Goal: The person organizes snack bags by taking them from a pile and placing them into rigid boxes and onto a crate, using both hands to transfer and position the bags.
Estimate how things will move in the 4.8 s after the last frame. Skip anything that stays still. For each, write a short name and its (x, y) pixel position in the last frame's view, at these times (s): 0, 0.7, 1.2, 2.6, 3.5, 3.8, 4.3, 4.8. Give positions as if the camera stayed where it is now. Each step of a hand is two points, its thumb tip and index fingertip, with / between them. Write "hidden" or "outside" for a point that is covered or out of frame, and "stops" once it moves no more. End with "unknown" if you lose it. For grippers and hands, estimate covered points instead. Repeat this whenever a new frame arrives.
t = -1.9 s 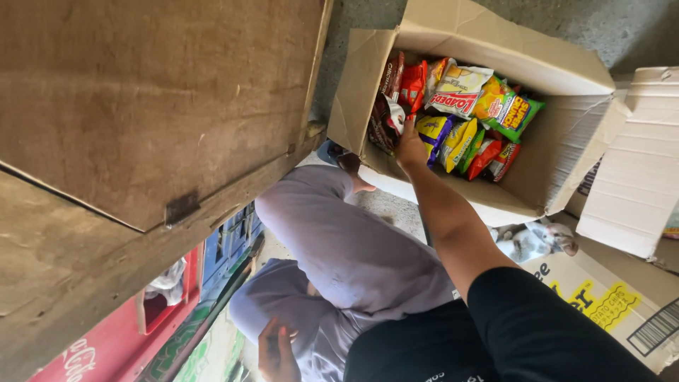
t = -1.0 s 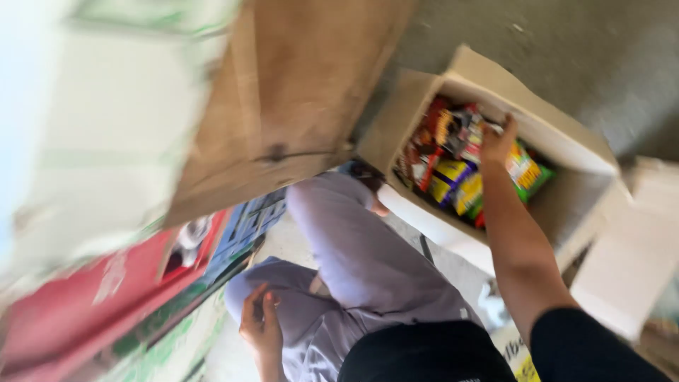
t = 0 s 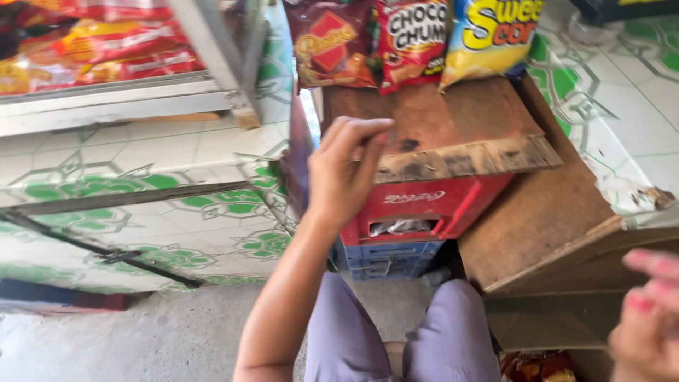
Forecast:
blue and yellow Golden Sweet Corn bag: (491, 30) (491, 30) outside (533, 51) (554, 95) (550, 99) (544, 81) (529, 95)
red Choco Chum bag: (413, 37) (413, 37) (413, 37) (413, 16) (523, 19) (538, 20) (518, 6) (514, 21)
left hand: (381, 135)/(386, 121) outside (498, 16)/outside outside (517, 14)/outside (502, 2)/(493, 6) outside outside
right hand: (643, 301)/(655, 285) (571, 2)/outside (552, 19)/outside outside (590, 1)/(569, 1) (578, 20)/(577, 17) outside outside/(569, 4)

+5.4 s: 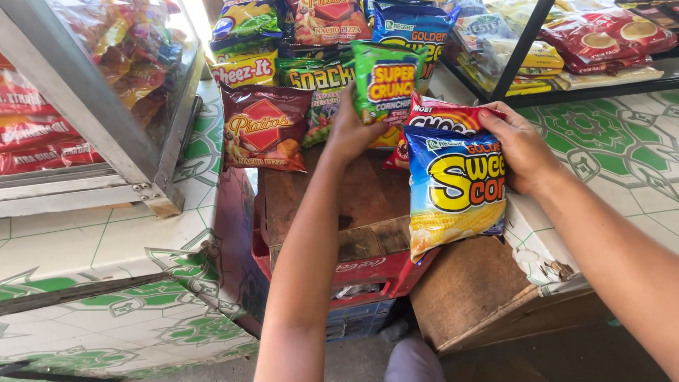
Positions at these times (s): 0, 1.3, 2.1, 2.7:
blue and yellow Golden Sweet Corn bag: (457, 188) (458, 190) (487, 115) (438, 88)
red Choco Chum bag: (435, 120) (457, 119) (416, 145) (412, 161)
green Super Crunch corn chips bag: (387, 90) (375, 102) stops
left hand: (388, 126)/(353, 79) (423, 98)/(399, 62) (436, 116)/(432, 108) (415, 116)/(405, 118)
right hand: (482, 111)/(479, 114) (489, 109)/(481, 110) (596, 73)/(579, 82) (462, 127)/(462, 95)

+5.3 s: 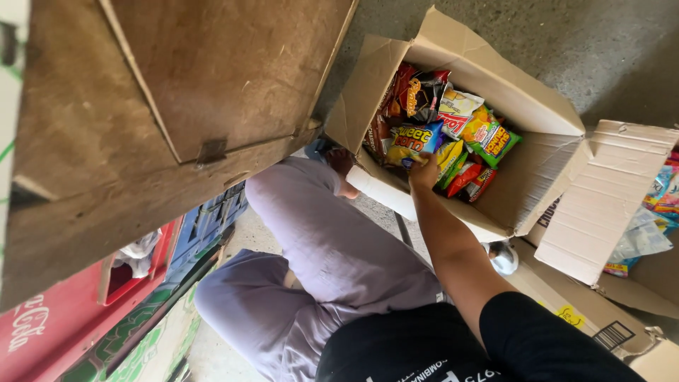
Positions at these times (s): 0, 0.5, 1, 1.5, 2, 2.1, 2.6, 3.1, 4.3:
blue and yellow Golden Sweet Corn bag: (413, 143) (398, 148) (385, 169) stops
right hand: (418, 162)/(424, 153) (391, 174)/(396, 159) (451, 142)/(455, 132) unknown

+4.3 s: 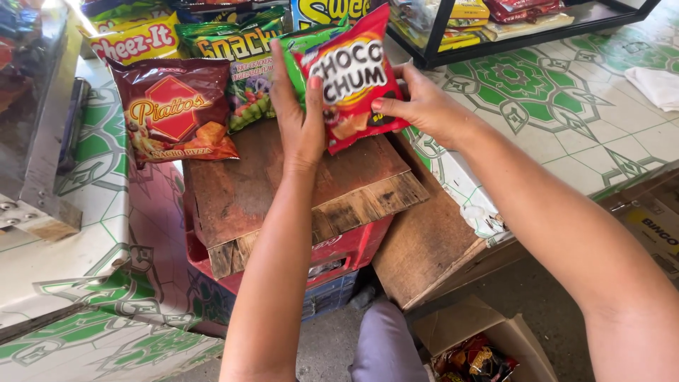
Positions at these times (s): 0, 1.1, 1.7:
red Choco Chum bag: (353, 83) (354, 123) (373, 90)
green Super Crunch corn chips bag: (302, 62) (304, 70) (305, 77)
left hand: (318, 77)/(264, 48) (293, 77)/(265, 61) (285, 81)/(282, 65)
right hand: (372, 103)/(379, 71) (370, 97)/(372, 78) (394, 61)/(383, 60)

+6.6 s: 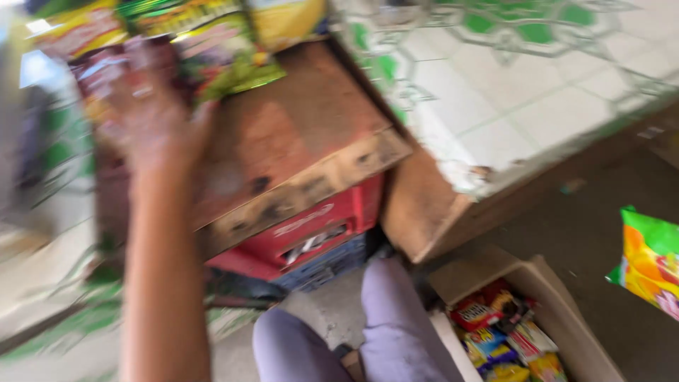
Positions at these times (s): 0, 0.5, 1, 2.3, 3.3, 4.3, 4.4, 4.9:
green Super Crunch corn chips bag: hidden outside outside outside (636, 315) hidden hidden (510, 290)
maroon Piattos bag: (127, 80) (186, 95) (251, 113) (607, 74) (600, 67) (607, 98) (600, 99) (502, 98)

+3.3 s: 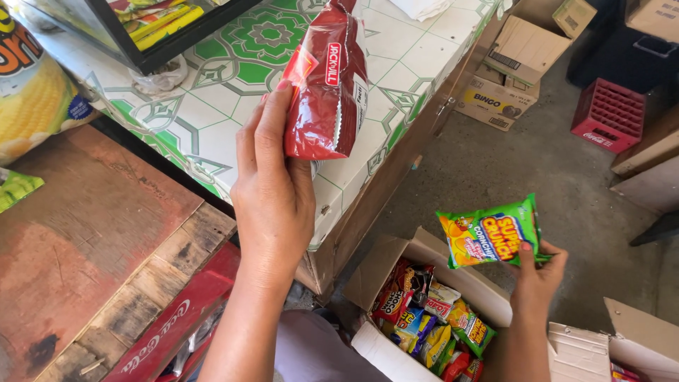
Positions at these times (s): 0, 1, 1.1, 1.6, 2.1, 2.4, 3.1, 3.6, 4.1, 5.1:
green Super Crunch corn chips bag: (491, 236) hidden hidden (405, 261) stops
maroon Piattos bag: (327, 83) (340, 114) (335, 116) (259, 138) (117, 58) outside outside (0, 81) (74, 124) outside
green Snacku bag: (16, 188) (16, 188) (16, 188) (16, 188) (16, 188) (16, 188) (16, 188) (16, 188) outside (173, 249)
left hand: (297, 146)/(277, 89) (304, 168)/(300, 99) (300, 176)/(298, 103) (236, 197)/(208, 121) (75, 161)/outside outside outside outside outside outside
right hand: (525, 244)/(536, 244) (369, 234)/(379, 222) (354, 215)/(363, 205) (412, 290)/(412, 285) (436, 224)/(439, 224) (456, 193)/(457, 190) outside (84, 139)/(68, 10) (117, 147)/(79, 92) outside/(22, 167)

